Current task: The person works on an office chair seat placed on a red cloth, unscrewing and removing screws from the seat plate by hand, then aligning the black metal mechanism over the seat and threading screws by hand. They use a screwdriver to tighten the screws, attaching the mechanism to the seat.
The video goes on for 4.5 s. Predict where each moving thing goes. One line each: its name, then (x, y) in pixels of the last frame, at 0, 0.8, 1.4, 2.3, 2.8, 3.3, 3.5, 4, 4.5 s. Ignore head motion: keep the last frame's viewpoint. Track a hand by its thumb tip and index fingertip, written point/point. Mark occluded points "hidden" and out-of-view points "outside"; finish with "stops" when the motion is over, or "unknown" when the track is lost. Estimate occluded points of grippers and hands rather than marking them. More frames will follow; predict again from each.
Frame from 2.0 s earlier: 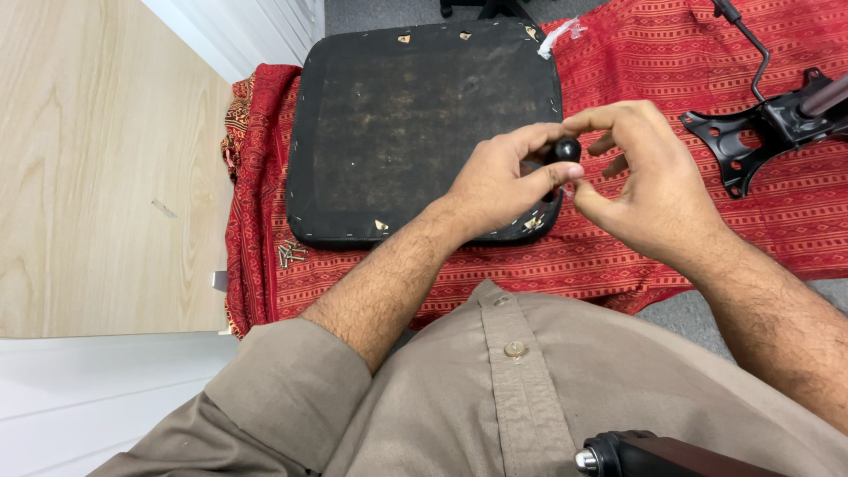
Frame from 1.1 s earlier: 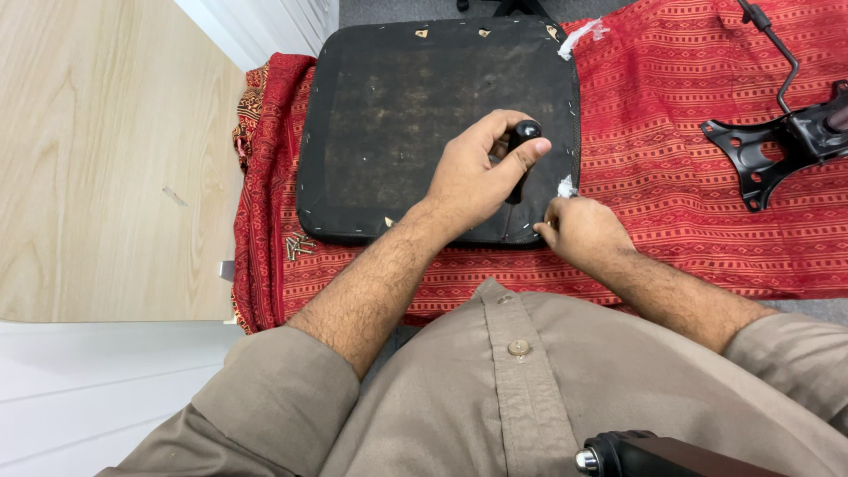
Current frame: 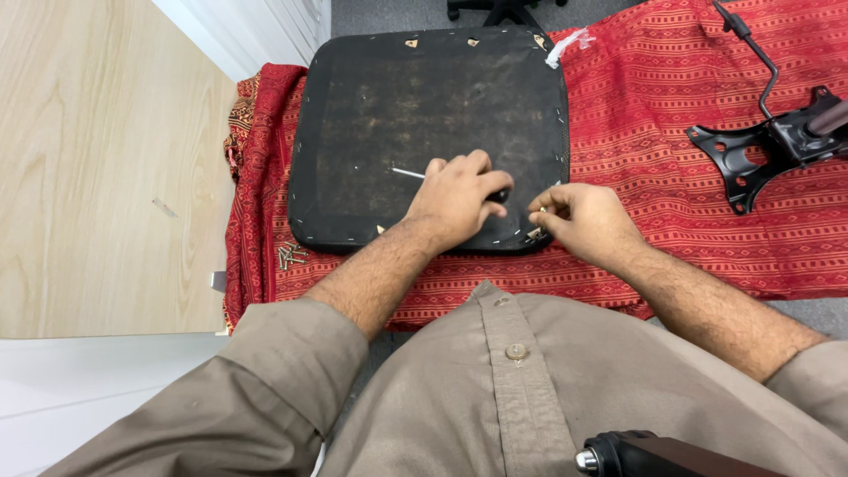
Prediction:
black-handled screwdriver: (453, 186) (437, 191) (437, 191) (437, 191) (437, 191) (496, 197) (527, 180) (703, 175) (691, 185)
small metal screw: (542, 211) (526, 210) (487, 213) hidden hidden hidden hidden hidden hidden
left hand: (506, 213)/(509, 188) (493, 222)/(500, 193) (483, 219)/(486, 214) (307, 272)/(299, 273) (306, 257)/(301, 258) (400, 230)/(399, 227) (407, 242)/(406, 241) (391, 245)/(391, 246) (381, 248)/(380, 249)
right hand: (534, 220)/(534, 212) (536, 221)/(529, 215) (510, 218)/(511, 213) (499, 241)/(499, 234) (516, 233)/(520, 225) (517, 238)/(536, 214) (549, 219)/(565, 199) (704, 217)/(731, 214) (681, 216)/(713, 205)

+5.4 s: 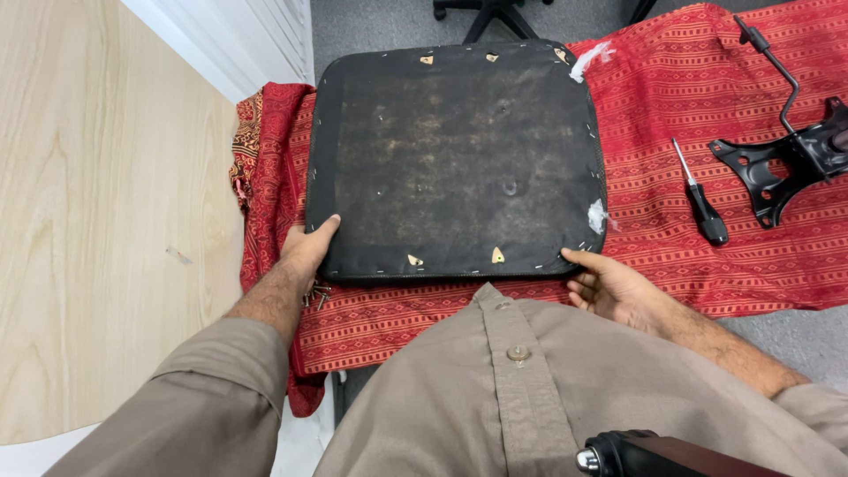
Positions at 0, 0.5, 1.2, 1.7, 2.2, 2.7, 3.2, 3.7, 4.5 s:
black chair seat: (454, 162) (487, 152) (510, 138) (496, 111) (454, 152) (468, 169) (479, 169) (474, 176) (477, 180)
left hand: (333, 220)/(312, 228) (348, 197)/(367, 211) (338, 176)/(373, 180) (356, 174)/(358, 169) (381, 254)/(361, 241) (431, 277)/(436, 277) (428, 286)/(429, 300) (364, 230)/(354, 242) (370, 249)/(346, 236)
right hand: (567, 253)/(572, 266) (551, 206)/(539, 210) (615, 152)/(606, 157) (636, 76)/(628, 71) (590, 101)/(573, 105) (582, 141)/(578, 154) (584, 180)/(590, 184) (584, 189)/(592, 191) (593, 192)/(606, 181)

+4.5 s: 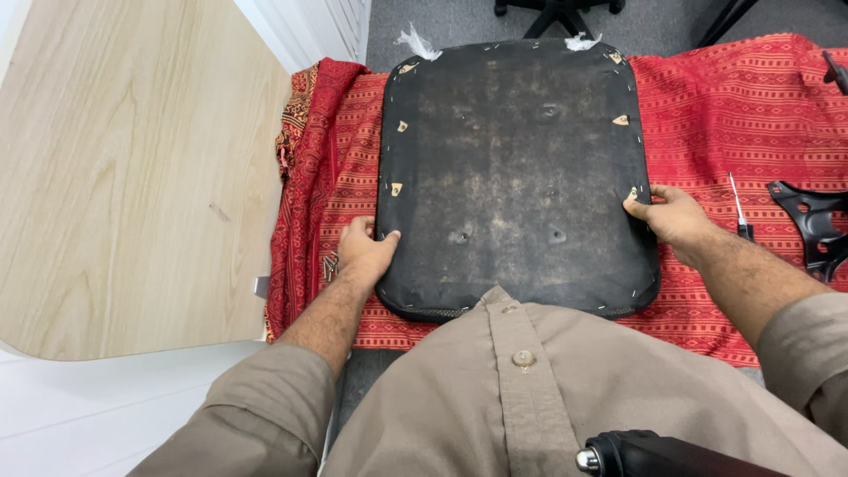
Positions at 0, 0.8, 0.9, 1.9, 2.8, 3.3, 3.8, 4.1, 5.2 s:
wheeled chair base with black metal mechanism: (822, 223) (822, 223) (822, 223) (822, 223) outside (651, 191) (482, 184) (499, 181) (521, 145)
left hand: (395, 236)/(372, 221) (454, 260)/(466, 232) (454, 260)/(466, 232) (460, 333)/(466, 249) (453, 331)/(461, 240) (448, 324)/(460, 250) (445, 317)/(457, 258) (447, 322)/(456, 264) (449, 255)/(455, 217)
right hand: (627, 204)/(641, 194) (684, 250)/(691, 242) (702, 239)/(707, 231) (802, 79)/(818, 67) outside unknown

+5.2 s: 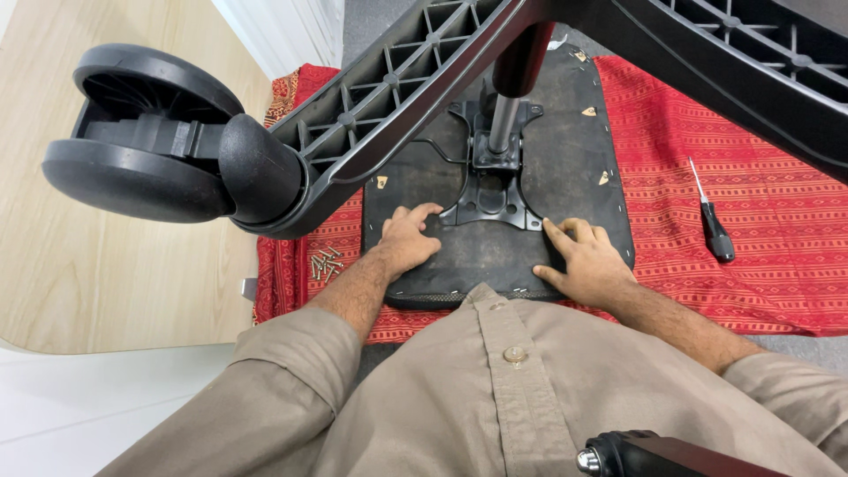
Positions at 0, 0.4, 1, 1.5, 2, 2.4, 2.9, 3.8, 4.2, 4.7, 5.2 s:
left hand: (434, 249)/(440, 211) (433, 250)/(439, 217) (433, 255)/(439, 217) (434, 254)/(436, 216) (430, 258)/(436, 216) (429, 259)/(436, 217) (430, 258)/(434, 215) (428, 261)/(433, 217) (429, 259)/(434, 219) (434, 266)/(434, 219) (434, 266)/(436, 219)

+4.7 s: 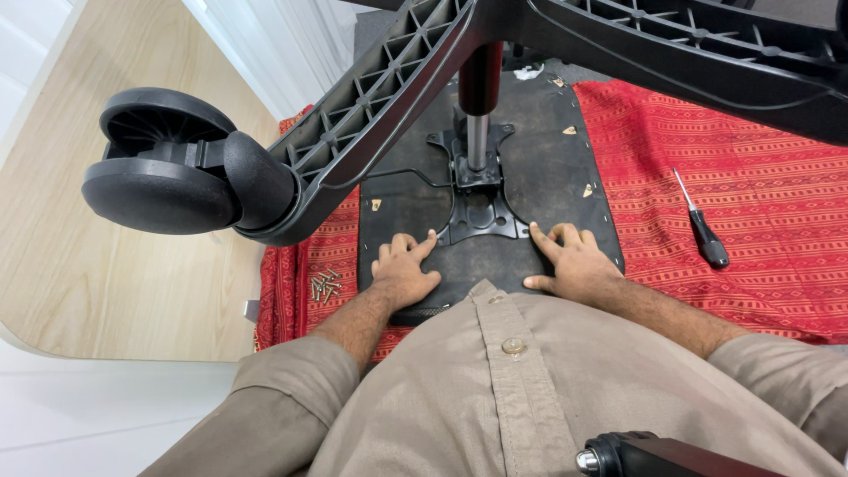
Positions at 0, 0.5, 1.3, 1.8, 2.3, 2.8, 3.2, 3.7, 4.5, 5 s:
black-handled screwdriver: (700, 223) (700, 223) (700, 223) (700, 223) (700, 223) (700, 223) (700, 223) (700, 223) (700, 223) (690, 202)
small metal screw: hidden hidden hidden hidden hidden (325, 280) (416, 229) (428, 230) stops
left hand: (435, 281)/(434, 237) (436, 282)/(436, 237) (437, 282)/(437, 236) (331, 279)/(325, 280) (336, 288)/(328, 286) (332, 278)/(320, 278) (417, 234)/(410, 228) (431, 234)/(427, 234) (425, 234)/(424, 231) (426, 238)/(427, 223)
right hand: (526, 284)/(534, 225) (526, 287)/(534, 220) (529, 288)/(540, 222) (529, 279)/(550, 221) (530, 280)/(550, 224) (531, 279)/(551, 225) (532, 287)/(538, 220) (532, 291)/(534, 223) (637, 213)/(657, 204) (696, 241)/(695, 231)

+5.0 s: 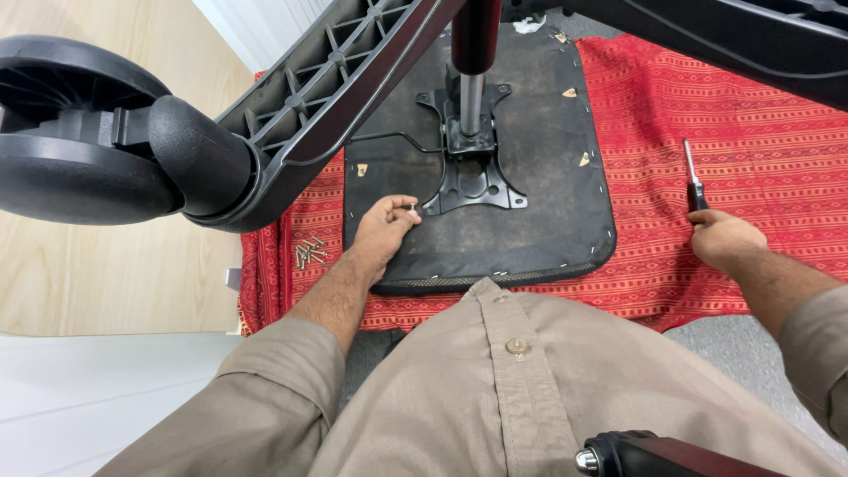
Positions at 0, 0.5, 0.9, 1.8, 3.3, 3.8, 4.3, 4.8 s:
black-handled screwdriver: (696, 193) (712, 194) (690, 156) (498, 220) (450, 205) (439, 206) stops
left hand: (414, 219)/(415, 203) (414, 215)/(412, 204) (422, 213)/(418, 205) (426, 220)/(425, 211) (430, 220)/(426, 209) stops
right hand: (691, 227)/(689, 216) (702, 225)/(704, 216) (742, 158)/(750, 146) (551, 169)/(551, 151) (486, 183)/(484, 162) (473, 189)/(470, 168) stops

